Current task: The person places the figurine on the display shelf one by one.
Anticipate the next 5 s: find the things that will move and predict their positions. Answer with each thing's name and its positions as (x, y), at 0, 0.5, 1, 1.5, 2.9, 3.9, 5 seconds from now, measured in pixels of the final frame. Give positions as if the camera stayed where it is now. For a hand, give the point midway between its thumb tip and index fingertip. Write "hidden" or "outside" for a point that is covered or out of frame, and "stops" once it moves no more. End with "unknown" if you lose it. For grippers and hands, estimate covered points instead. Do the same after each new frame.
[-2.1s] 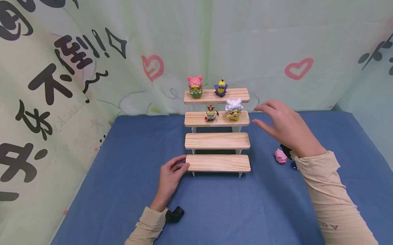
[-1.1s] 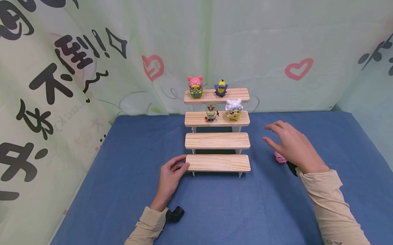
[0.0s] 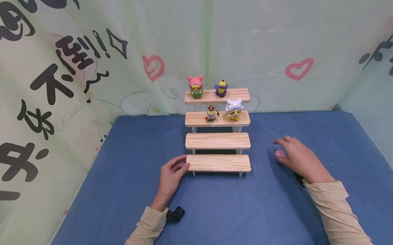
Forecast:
pink pig figurine: (280, 155) (281, 156) (281, 156) (280, 156) (274, 147) (260, 140) (241, 139)
right hand: (277, 149) (280, 156) (280, 158) (280, 156) (274, 149) (260, 143) (240, 141)

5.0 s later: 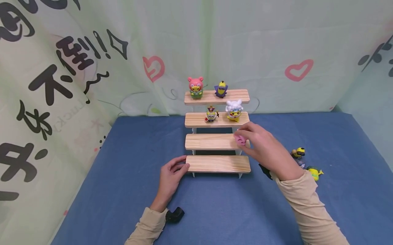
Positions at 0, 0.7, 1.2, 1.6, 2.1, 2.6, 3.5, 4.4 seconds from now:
pink pig figurine: (241, 140) (228, 140) (219, 141) (215, 140) stops
right hand: (240, 142) (228, 142) (219, 141) (216, 141) (216, 141) (221, 141) (236, 146) (251, 151)

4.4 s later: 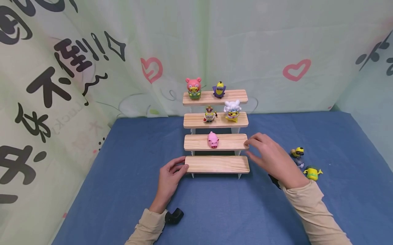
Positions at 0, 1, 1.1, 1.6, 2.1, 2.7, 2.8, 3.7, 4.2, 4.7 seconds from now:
right hand: (249, 151) (269, 155) (272, 156) (281, 158) (285, 160) (289, 158) (290, 158) (295, 163) stops

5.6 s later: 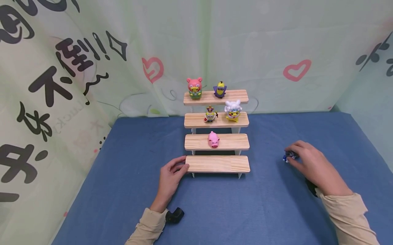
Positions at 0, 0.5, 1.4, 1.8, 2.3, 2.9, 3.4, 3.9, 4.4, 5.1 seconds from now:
gray and blue figurine: (290, 157) (283, 154) (269, 148) (264, 148) (258, 145) (254, 143) (248, 139) (242, 138) (240, 138) (237, 138)
right hand: (289, 156) (283, 153) (270, 149) (265, 150) (260, 146) (255, 144) (250, 141) (243, 139) (241, 139) (238, 138)

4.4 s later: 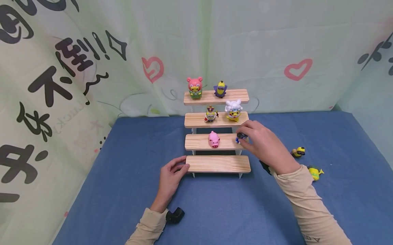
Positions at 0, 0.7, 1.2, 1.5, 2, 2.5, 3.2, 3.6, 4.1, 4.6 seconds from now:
right hand: (241, 139) (238, 138) (240, 137) (242, 137) (251, 139) (259, 140) (270, 144) (275, 146) (283, 147) (290, 147)

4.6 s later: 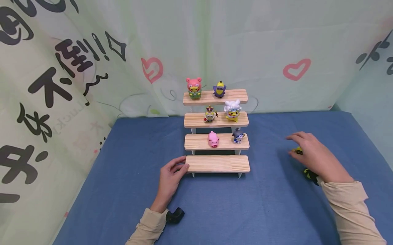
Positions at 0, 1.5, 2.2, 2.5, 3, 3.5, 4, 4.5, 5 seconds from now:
yellow and brown minion figurine: (298, 151) (298, 151) (297, 151) (297, 151) (293, 151) (288, 149) (281, 148) (274, 149) (268, 151)
right hand: (290, 147) (298, 150) (298, 153) (297, 153) (292, 152) (287, 150) (281, 150) (274, 151) (269, 154)

